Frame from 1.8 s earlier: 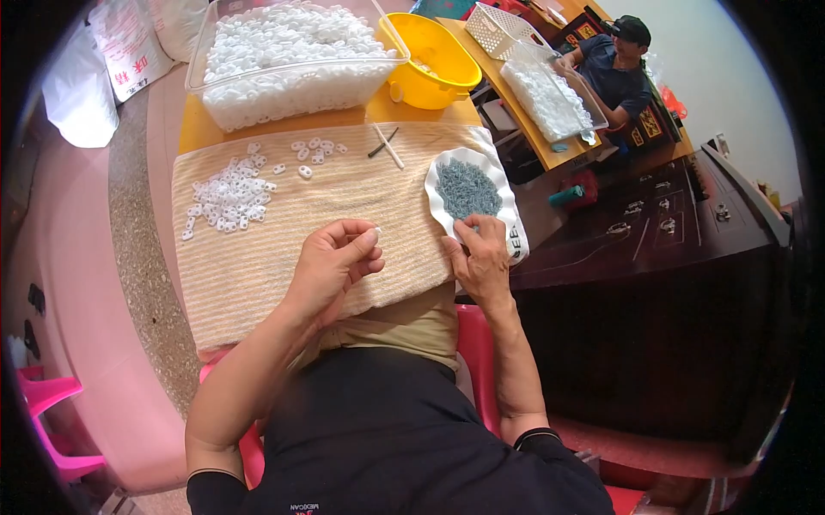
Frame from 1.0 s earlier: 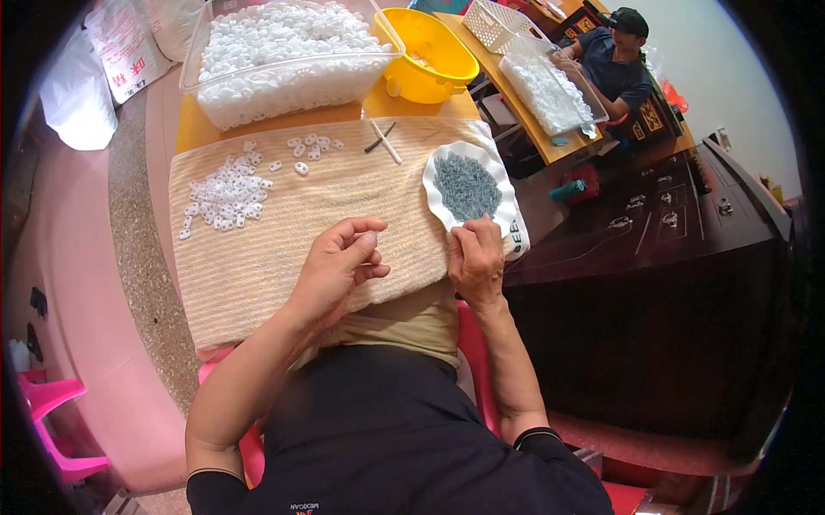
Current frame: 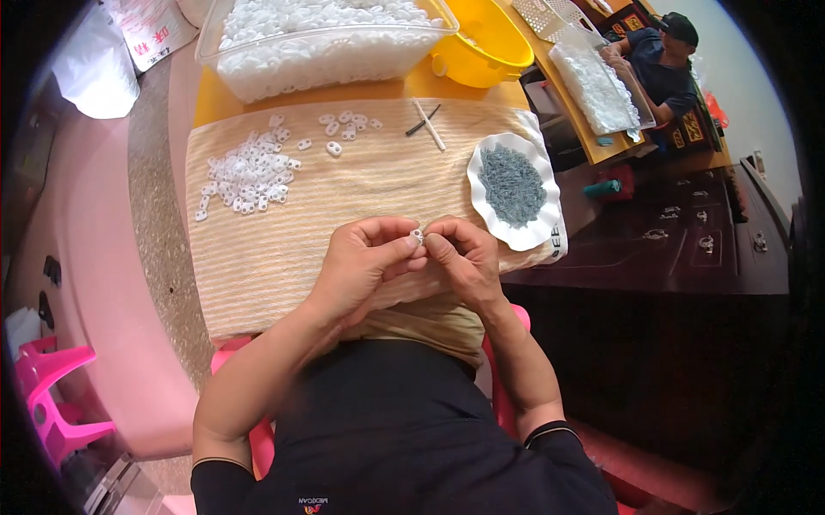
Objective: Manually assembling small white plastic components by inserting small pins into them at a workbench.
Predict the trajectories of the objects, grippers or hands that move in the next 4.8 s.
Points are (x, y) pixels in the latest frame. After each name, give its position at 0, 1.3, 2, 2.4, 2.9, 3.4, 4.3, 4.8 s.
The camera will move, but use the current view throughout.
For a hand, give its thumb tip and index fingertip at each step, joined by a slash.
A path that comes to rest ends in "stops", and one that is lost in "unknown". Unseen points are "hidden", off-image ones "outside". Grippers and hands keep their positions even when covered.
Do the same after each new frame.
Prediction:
small white plastic insert: (416, 236) (412, 239) (416, 238) (415, 240) (416, 240) (408, 221) (386, 200) (372, 187)
small gray metal pin: hidden hidden (421, 230) (420, 234) hidden hidden hidden (382, 181)
right hand: (429, 239)/(425, 240) (422, 237)/(418, 242) (427, 240)/(422, 236) (426, 241)/(421, 244) (425, 240)/(418, 247) (444, 217)/(432, 219) (344, 162)/(349, 155) (374, 178)/(361, 158)

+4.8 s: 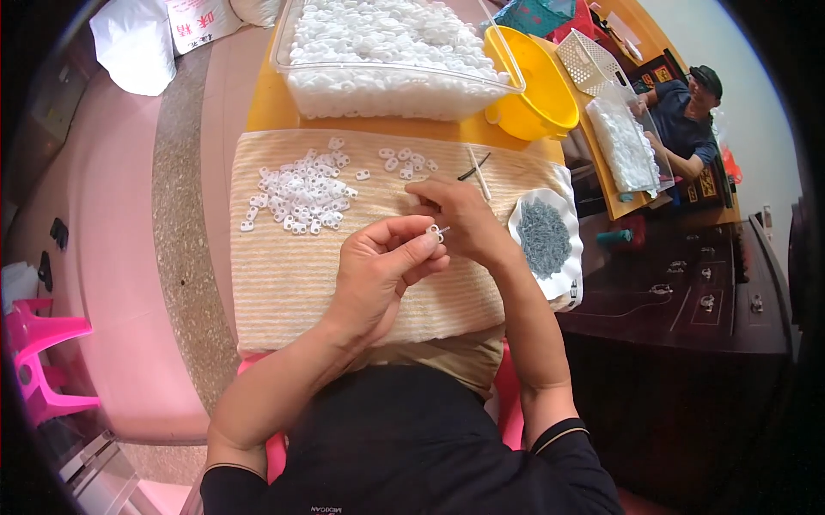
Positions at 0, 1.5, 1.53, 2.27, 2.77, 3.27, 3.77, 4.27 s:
small white plastic insert: (434, 233) (417, 229) (417, 230) (422, 237) stops
small gray metal pin: (445, 229) (428, 227) (428, 227) (430, 233) (431, 235) (432, 236) hidden hidden
left hand: (428, 238)/(431, 224) (413, 232)/(415, 225) (412, 233)/(415, 225) (417, 238)/(420, 232) (418, 241)/(420, 233) stops
right hand: (425, 217)/(414, 196) (445, 237)/(439, 216) (444, 238)/(439, 217) (443, 246)/(435, 225) stops

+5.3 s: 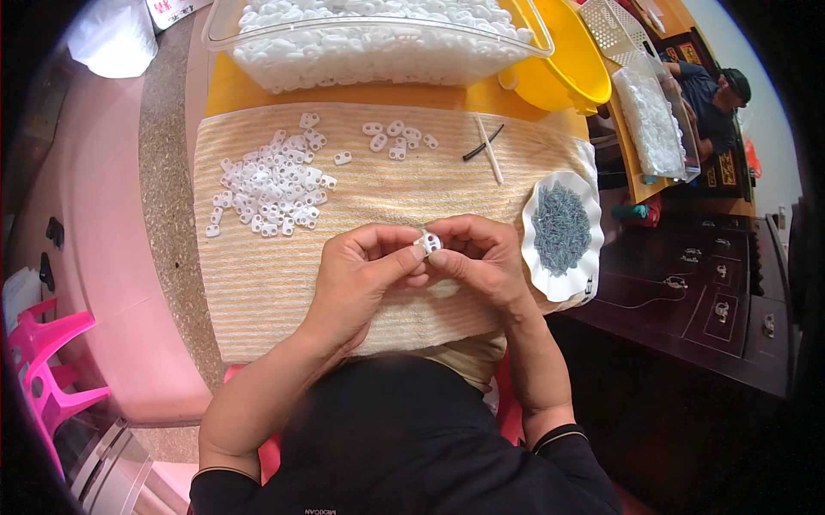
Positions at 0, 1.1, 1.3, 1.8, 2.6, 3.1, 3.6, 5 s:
small white plastic insert: (421, 245) (432, 245) (435, 246) (434, 256) hidden hidden hidden hidden
white oval plastic shell: (432, 242) (440, 243) (442, 245) (439, 255) (468, 241) hidden hidden hidden
left hand: (418, 246)/(423, 239) (420, 245)/(429, 235) (424, 245)/(431, 237) (426, 254)/(426, 257) (438, 256)/(431, 260) (447, 264)/(436, 265) (446, 261)/(434, 264) (441, 263)/(447, 245)

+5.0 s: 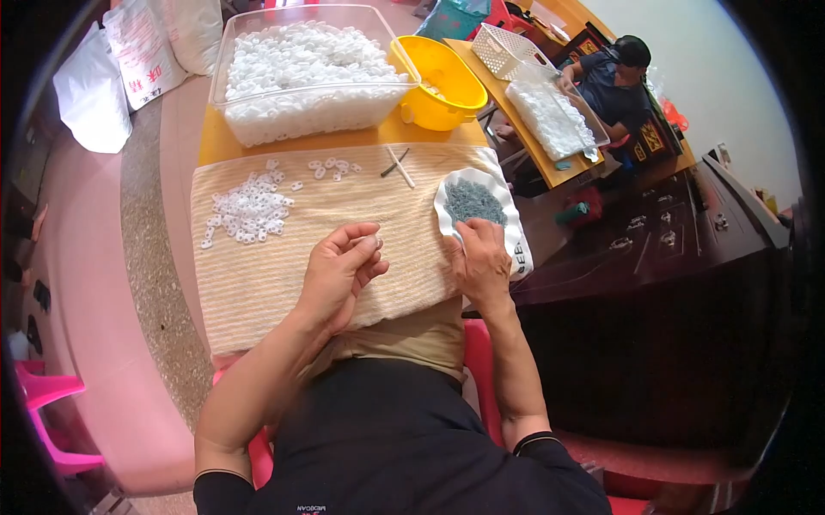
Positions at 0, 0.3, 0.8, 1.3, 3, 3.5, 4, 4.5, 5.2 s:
small white plastic insert: (378, 241) (379, 243) (382, 249) (384, 252) (387, 255) (388, 257) (389, 258) (389, 259) (395, 257)
left hand: (373, 239)/(376, 229) (373, 241)/(375, 233) (377, 246)/(378, 240) (378, 248)/(380, 241) (384, 253)/(384, 247) (385, 254)/(386, 248) (387, 255)/(387, 249) stops
right hand: (452, 239)/(461, 228) (450, 244)/(461, 231) (448, 245)/(460, 231) (448, 243)/(463, 229) (461, 256)/(468, 245) (460, 255)/(467, 243) (460, 255)/(465, 250) (468, 251)/(470, 248) (425, 250)/(424, 247)

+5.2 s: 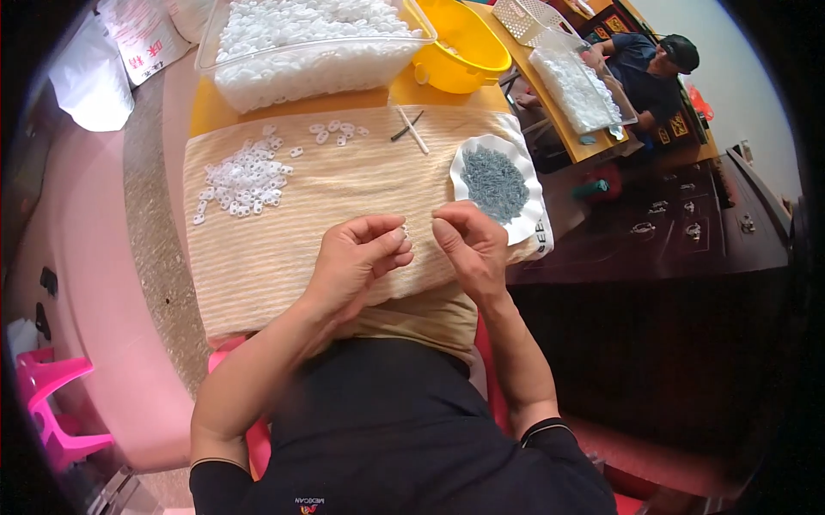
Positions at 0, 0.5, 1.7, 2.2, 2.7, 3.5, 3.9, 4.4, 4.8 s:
small gray metal pin: hidden (402, 223) (398, 223) (399, 223) (400, 224) (402, 223) (403, 222) (401, 225) (388, 212)
right hand: (439, 225)/(438, 221) (410, 229)/(405, 225) (407, 229)/(402, 228) stops

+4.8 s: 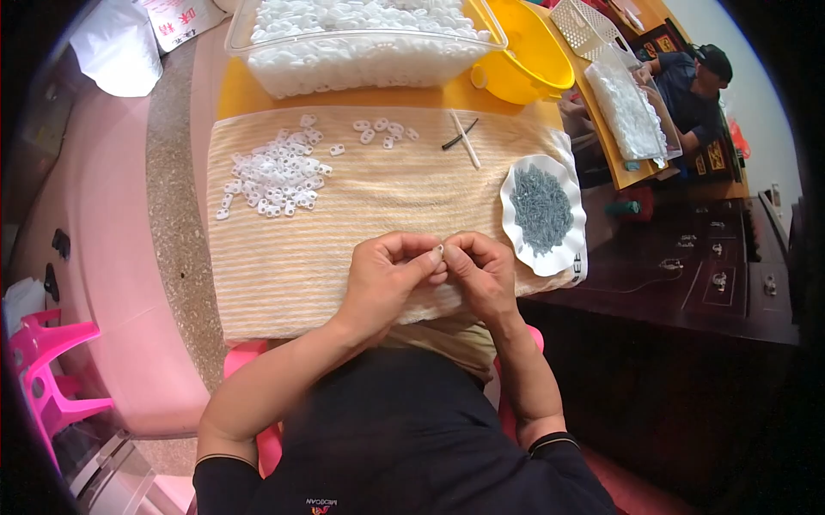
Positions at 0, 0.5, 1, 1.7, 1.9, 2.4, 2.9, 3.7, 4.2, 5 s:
small white plastic insert: (440, 250) (421, 221) (390, 194) (375, 184) (379, 187) (383, 192) (386, 198) (387, 201) (393, 207) (399, 213)
small gray metal pin: (433, 231) (418, 211) (400, 189) hidden hidden hidden (396, 196) (395, 198) (402, 203) hidden
white oval plastic shell: (366, 135) (366, 135) (374, 151) (387, 177) (393, 196) (395, 201) (407, 208) (403, 207) (411, 197) (407, 203)
left hand: (436, 252)/(439, 245) (412, 224)/(414, 214) (380, 201)/(383, 186) (367, 191)/(367, 178) (371, 195)/(371, 181) (375, 198)/(376, 189) (376, 201)/(378, 193) (379, 207)/(379, 197) (385, 212)/(387, 203) (392, 214)/(394, 206)
right hand: (448, 249)/(441, 252) (452, 195)/(446, 195) (370, 141)/(376, 135) (396, 184)/(388, 168) (403, 213)/(392, 190) (408, 217)/(399, 197) (418, 211)/(407, 200) (411, 223)/(402, 201) (422, 212)/(413, 193) (418, 217)/(406, 198)

